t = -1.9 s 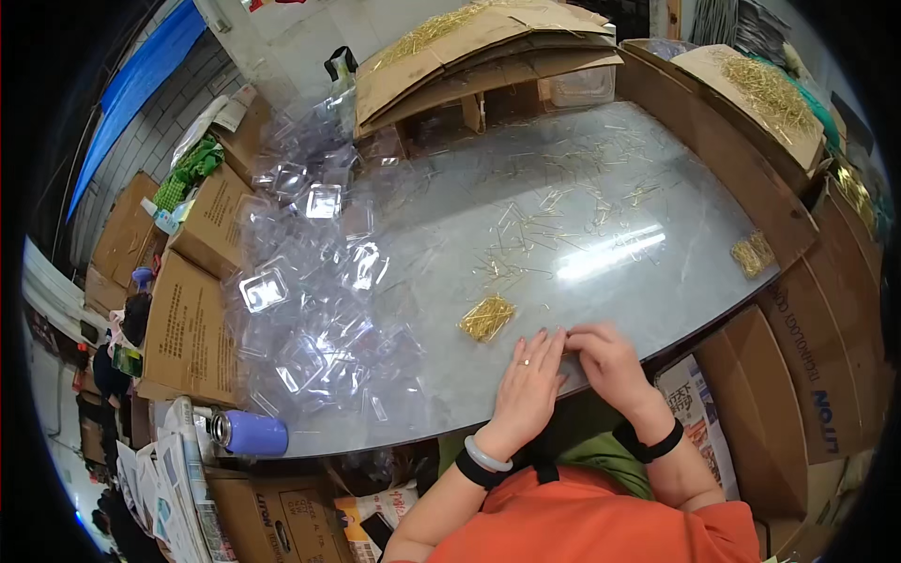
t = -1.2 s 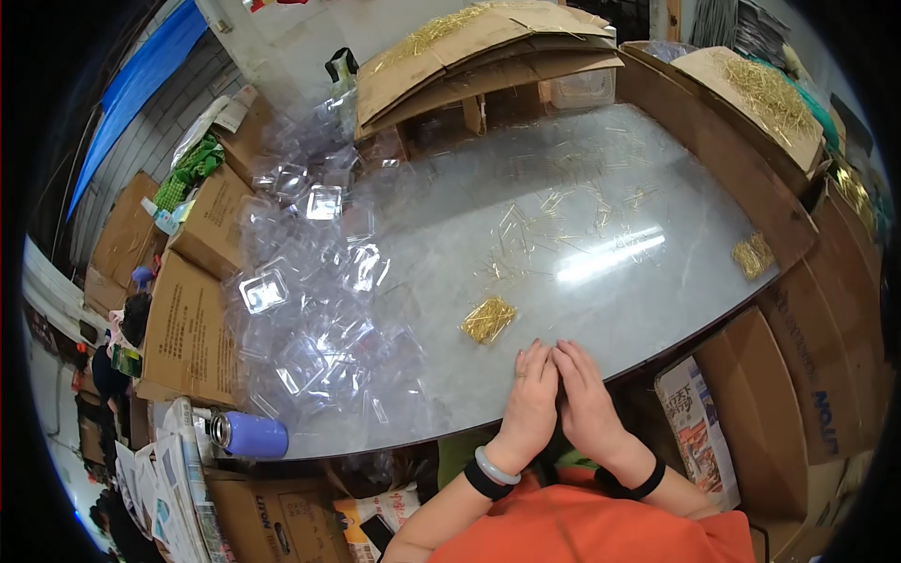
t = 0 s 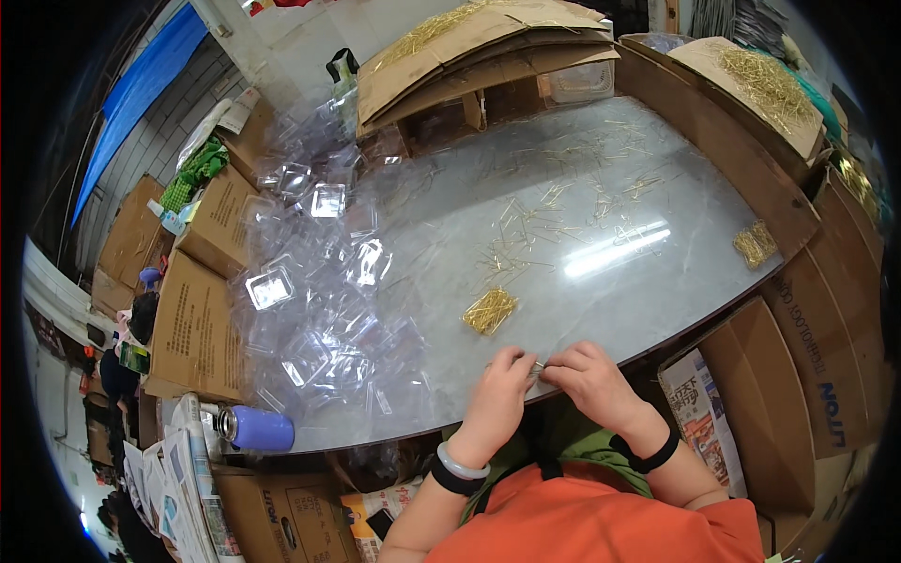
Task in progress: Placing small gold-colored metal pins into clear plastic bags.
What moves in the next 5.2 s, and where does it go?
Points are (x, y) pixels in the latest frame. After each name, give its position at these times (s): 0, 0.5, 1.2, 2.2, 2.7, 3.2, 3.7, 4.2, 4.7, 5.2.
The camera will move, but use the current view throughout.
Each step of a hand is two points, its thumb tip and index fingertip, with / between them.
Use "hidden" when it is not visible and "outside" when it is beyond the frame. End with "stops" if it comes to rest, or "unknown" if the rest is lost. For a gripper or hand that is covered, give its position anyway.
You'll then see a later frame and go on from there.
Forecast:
clear plastic pack of gold pins: (490, 310) (490, 310) (490, 310) (490, 310) (490, 310) (490, 305) (497, 313) (510, 331) (521, 370) (527, 372)
small bundle of gold pins: (539, 367) (558, 379) (550, 385) (552, 388) (547, 386) (563, 356) (579, 345) (556, 316) (528, 352) hidden
left hand: (531, 383)/(534, 359) (542, 380)/(544, 370) (532, 390)/(545, 378) (539, 389)/(545, 377) (535, 387)/(543, 378) (466, 330)/(469, 296) (488, 357)/(484, 330) (533, 350)/(513, 313) (554, 403)/(534, 359) (547, 407)/(536, 358)
right hand: (557, 384)/(548, 375) (572, 395)/(571, 367) (562, 400)/(556, 380) (563, 395)/(562, 382) (562, 399)/(554, 392) (580, 365)/(590, 365) (596, 356)/(605, 355) (575, 327)/(584, 325) (540, 352)/(545, 347) (547, 354)/(550, 349)

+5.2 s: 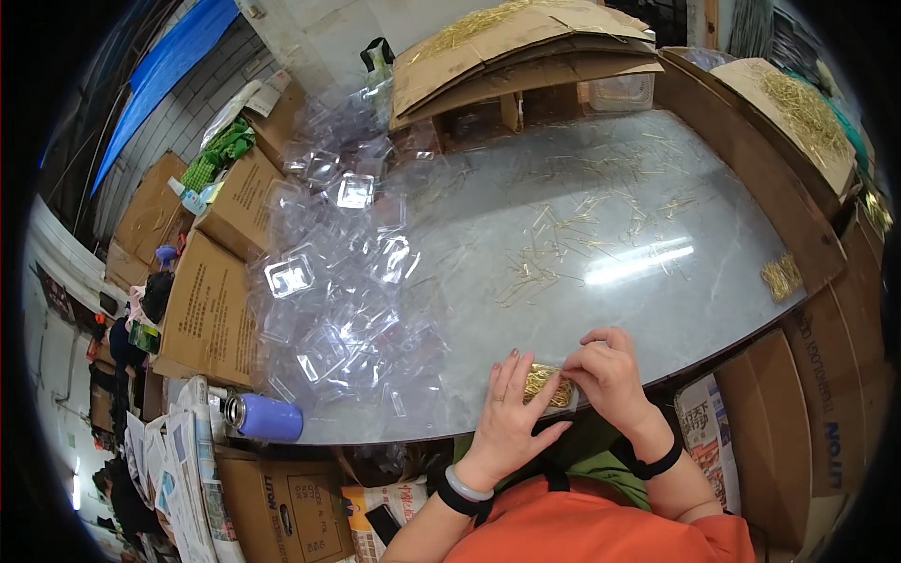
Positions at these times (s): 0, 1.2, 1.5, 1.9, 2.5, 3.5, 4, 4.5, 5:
clear plastic pack of gold pins: (546, 387) (558, 379) (553, 384) (544, 385) (559, 379) (543, 381) (543, 386) (681, 319) (756, 286)
left hand: (561, 423)/(557, 374) (553, 413)/(542, 359) (554, 414)/(544, 364) (558, 425)/(523, 348) (569, 424)/(542, 352) (557, 423)/(515, 346) (552, 436)/(501, 345) (549, 425)/(499, 346) (553, 424)/(517, 354)
right hand: (568, 371)/(572, 366) (572, 386)/(573, 351) (566, 387)/(561, 358) (554, 395)/(555, 362) (571, 380)/(576, 351) (539, 384)/(551, 346) (530, 406)/(550, 350) (653, 315)/(693, 290) (732, 274)/(771, 273)

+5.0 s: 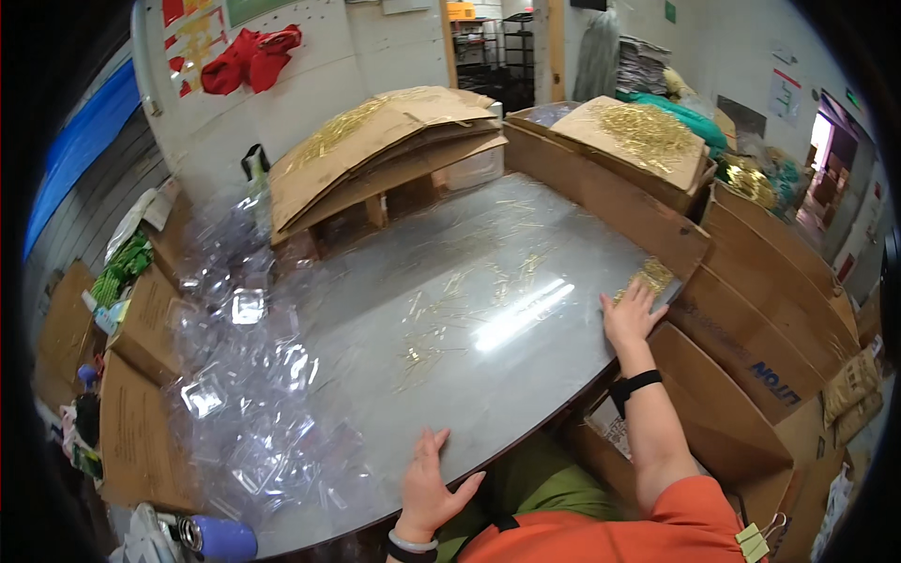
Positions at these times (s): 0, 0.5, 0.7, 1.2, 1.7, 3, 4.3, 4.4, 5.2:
bunch of loose gold pins: (443, 317) (443, 317) (439, 319) (423, 375) (458, 396) (456, 424) (474, 424) stops
left hand: (481, 475)/(426, 426) (475, 461)/(431, 424) (478, 460)/(439, 426) (464, 453)/(433, 430) (460, 447)/(430, 428) (472, 442)/(407, 415) (487, 439)/(450, 406) (487, 440)/(448, 407) (489, 441)/(431, 400)
right hand: (603, 296)/(640, 281) (488, 319)/(505, 286) (448, 315)/(457, 278) (436, 403)/(413, 374) (508, 402)/(493, 363) (467, 414)/(440, 411) (454, 377)/(453, 369) (456, 373)/(456, 367) (477, 417)/(448, 394)

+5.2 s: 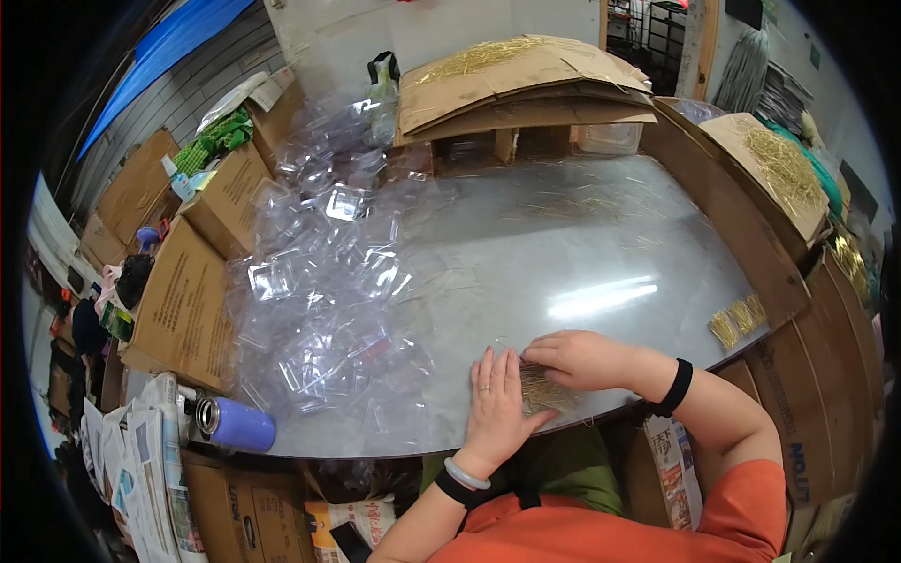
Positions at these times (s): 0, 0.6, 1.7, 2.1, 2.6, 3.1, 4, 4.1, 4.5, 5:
bunch of loose gold pins: (539, 388) (542, 388) (535, 392) (545, 385) (547, 387) (539, 388) (517, 392) (516, 393) (514, 391) (511, 388)
left hand: (551, 412)/(512, 352) (543, 414)/(527, 362) (531, 411)/(523, 357) (533, 405)/(532, 360) (545, 415)/(536, 367) (538, 412)/(528, 362) (499, 421)/(479, 376) (497, 420)/(478, 380) (511, 413)/(502, 375) (501, 399)/(496, 366)
right hand: (550, 384)/(531, 351) (565, 405)/(554, 364) (542, 415)/(535, 360) (533, 459)/(524, 441) (562, 413)/(568, 381) (547, 409)/(547, 365) (529, 411)/(529, 371) stops

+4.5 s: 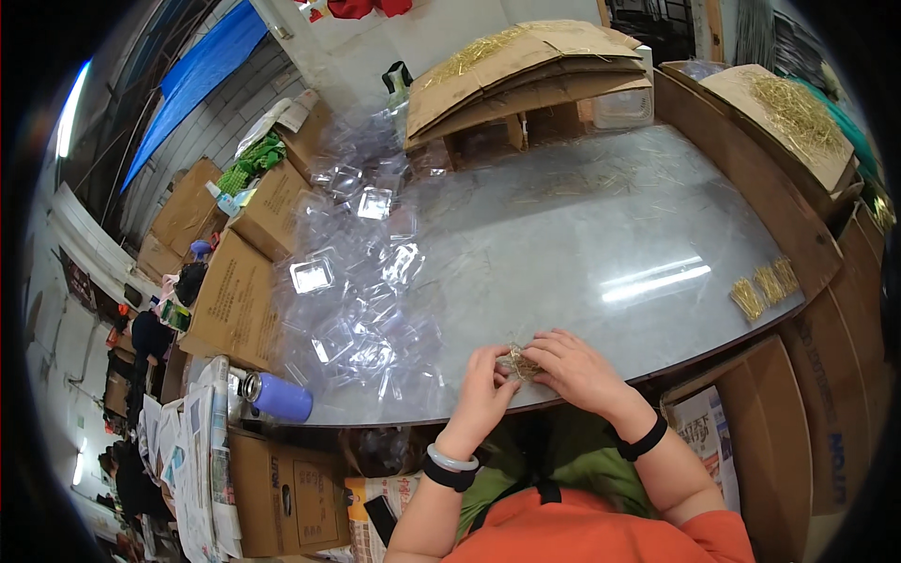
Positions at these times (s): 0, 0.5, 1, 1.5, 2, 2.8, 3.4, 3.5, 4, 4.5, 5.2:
bunch of loose gold pins: (522, 363) (520, 361) (521, 361) (525, 360) (542, 358) (564, 358) (558, 362) (556, 362) (548, 360) (539, 368) (538, 362)
left hand: (521, 386)/(511, 348) (514, 372)/(509, 340) (510, 383)/(504, 348) (517, 380)/(505, 349) (537, 376)/(527, 345) (557, 383)/(553, 341) (551, 382)/(547, 340) (552, 379)/(545, 341) (547, 382)/(537, 346) (531, 386)/(532, 338) (534, 392)/(513, 347)
right hand: (537, 382)/(528, 350) (535, 383)/(531, 347) (538, 375)/(533, 344) (536, 371)/(529, 339) (561, 374)/(540, 347) (577, 392)/(577, 342) (579, 370)/(567, 341) (579, 369)/(564, 345) (562, 375)/(550, 327) (553, 384)/(542, 343) (566, 380)/(546, 349)

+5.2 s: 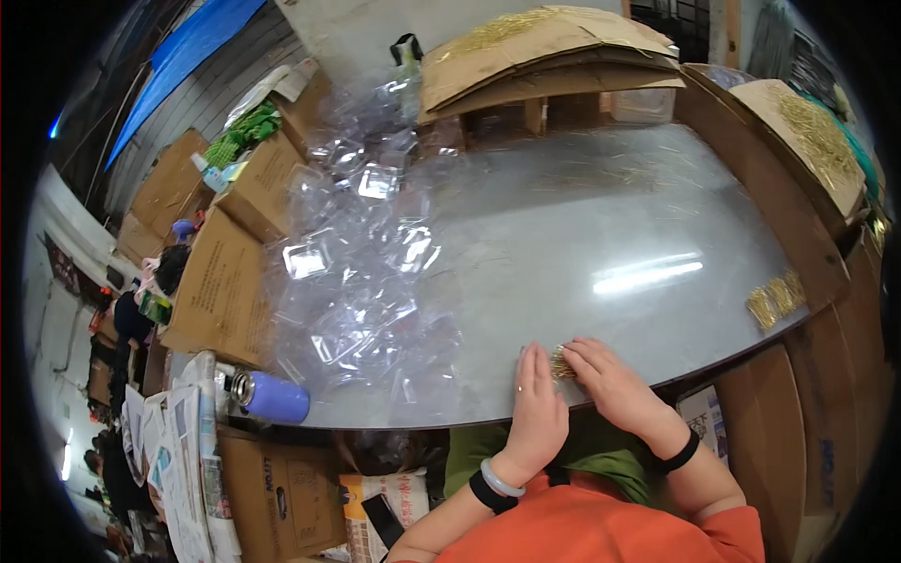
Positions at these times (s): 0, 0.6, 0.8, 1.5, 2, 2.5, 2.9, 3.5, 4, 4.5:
bunch of loose gold pins: (562, 363) (570, 346) (588, 342) stops
empty clear plastic pack: hidden hidden hidden (480, 376) (497, 379) (495, 366) (515, 376) (520, 275) stops
empty clear plastic pack: hidden hidden hidden (486, 382) (500, 387) (501, 380) (513, 382) (481, 384) (507, 391) (544, 407)
left hand: (557, 395)/(537, 347) (533, 409)/(533, 372) (475, 447)/(482, 434) (478, 395)/(483, 386) (486, 381)/(498, 376) (480, 384)/(489, 380) (488, 375)/(501, 365) (468, 373)/(476, 382) (490, 402)/(510, 409) (549, 427)/(545, 422)
right hand: (588, 382)/(570, 350) (597, 359)/(581, 332) (525, 395)/(515, 368) (504, 382)/(500, 358) (517, 373)/(514, 353) (520, 373)/(518, 349) (530, 373)/(528, 356) (515, 341)/(530, 303) (505, 410)/(522, 351) (533, 425)/(537, 382)

